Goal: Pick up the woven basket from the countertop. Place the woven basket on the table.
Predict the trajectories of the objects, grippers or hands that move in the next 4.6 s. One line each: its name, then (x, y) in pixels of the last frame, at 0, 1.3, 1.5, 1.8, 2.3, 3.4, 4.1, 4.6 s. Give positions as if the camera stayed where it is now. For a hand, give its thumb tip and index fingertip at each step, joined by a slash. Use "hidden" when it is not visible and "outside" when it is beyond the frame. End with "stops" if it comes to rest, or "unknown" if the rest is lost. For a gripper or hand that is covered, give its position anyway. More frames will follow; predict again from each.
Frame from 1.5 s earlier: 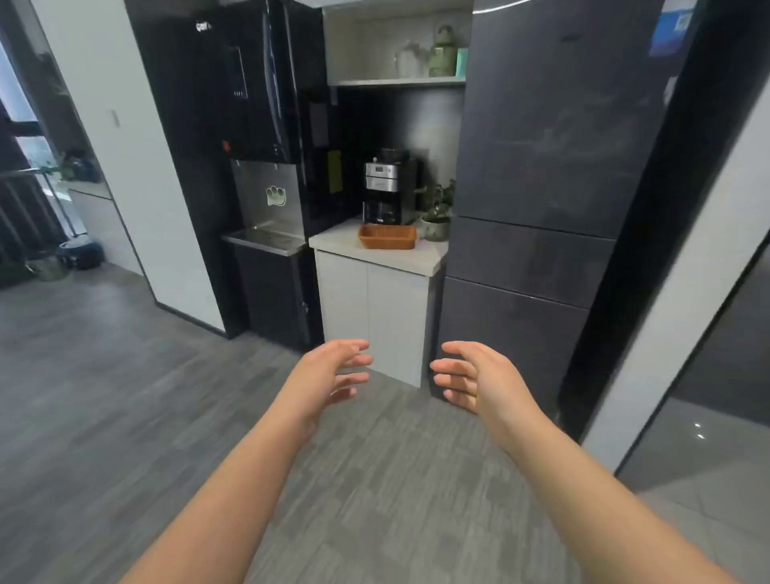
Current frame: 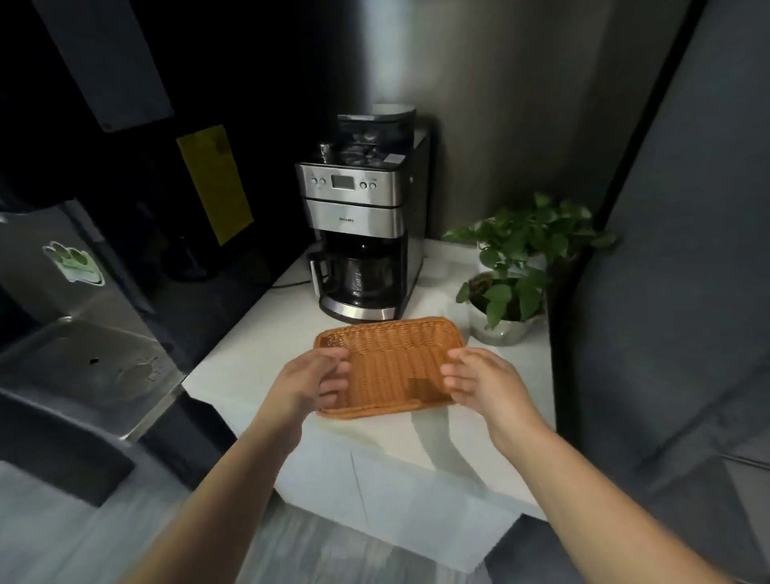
orange woven basket: (390, 366) (152, 336) outside outside hidden hidden hidden hidden
left hand: (337, 356)/(352, 356) outside outside unknown
right hand: (461, 354)/(446, 354) (245, 270)/(225, 252) (27, 307)/outside outside unknown

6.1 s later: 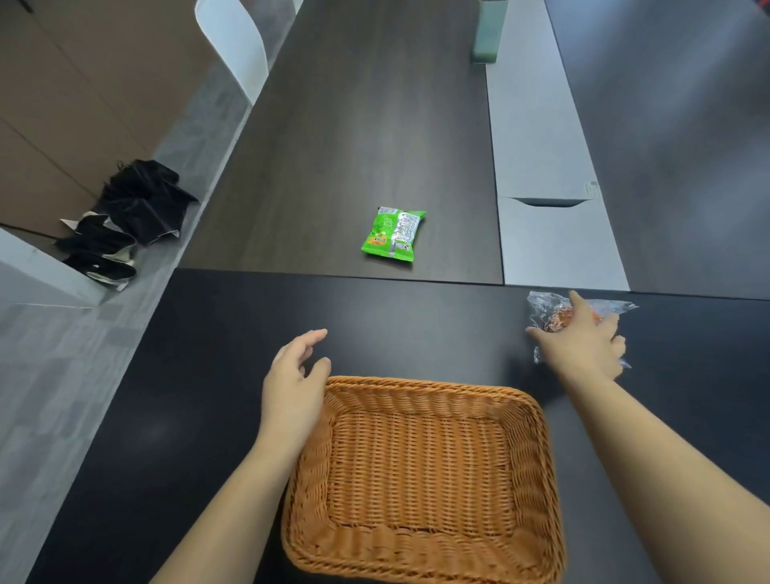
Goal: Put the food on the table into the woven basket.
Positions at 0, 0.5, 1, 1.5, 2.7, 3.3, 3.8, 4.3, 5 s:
round pastry in clear wrapper: (570, 323) (573, 320) (431, 328) (434, 333) (445, 337) (435, 322) (416, 455) (432, 478) (432, 478)
green snack packet: (393, 234) (393, 234) (393, 234) (399, 232) (374, 343) (370, 344) (370, 344) (371, 346) (384, 321)
left hand: (322, 354)/(323, 323) (365, 326)/(374, 300) (364, 291)/(370, 269) (417, 233)/(384, 202) (380, 327)/(366, 294) (346, 333)/(341, 308) (335, 355)/(330, 323) (358, 346)/(340, 315) (397, 321)/(376, 280)
right hand: (531, 328)/(574, 294) (562, 332)/(570, 305) (428, 341)/(428, 309) (447, 300)/(459, 281) (441, 329)/(455, 308) (421, 333)/(435, 295) (393, 470)/(411, 407) (412, 439)/(443, 391) (467, 345)/(472, 331)

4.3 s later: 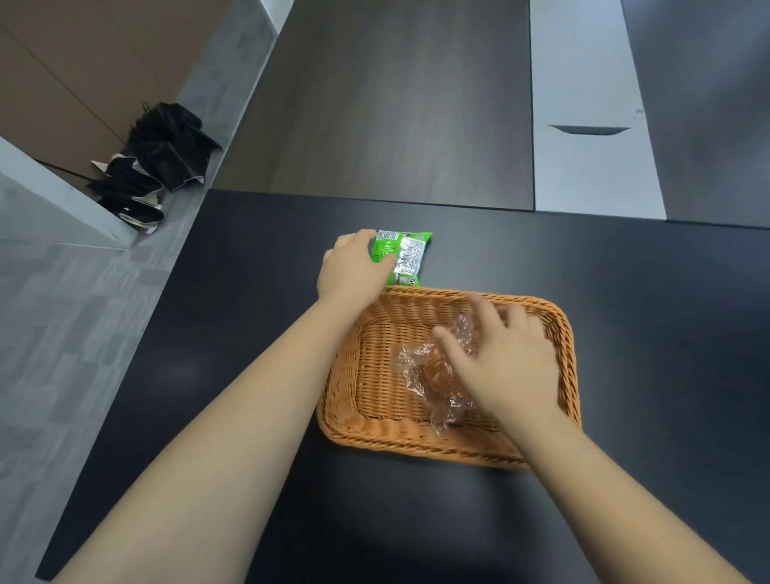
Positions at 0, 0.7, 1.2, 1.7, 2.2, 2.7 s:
orange woven basket: (448, 376) (448, 376) (448, 376) (447, 372) (448, 372) (456, 425)
round pastry in clear wrapper: (446, 371) (446, 371) (446, 371) (446, 371) (460, 377) (474, 442)
green snack packet: (399, 258) (413, 236) (415, 374) (400, 376) (398, 380) (407, 442)
left hand: (389, 252)/(371, 226) (426, 234)/(407, 196) (440, 364)/(410, 321) (359, 331)/(330, 291) (341, 346)/(323, 306) (346, 398)/(325, 351)
right hand: (441, 326)/(471, 292) (498, 249)/(502, 241) (496, 270)/(499, 261) (537, 329)/(559, 299) (571, 388)/(588, 331) (596, 457)/(613, 393)

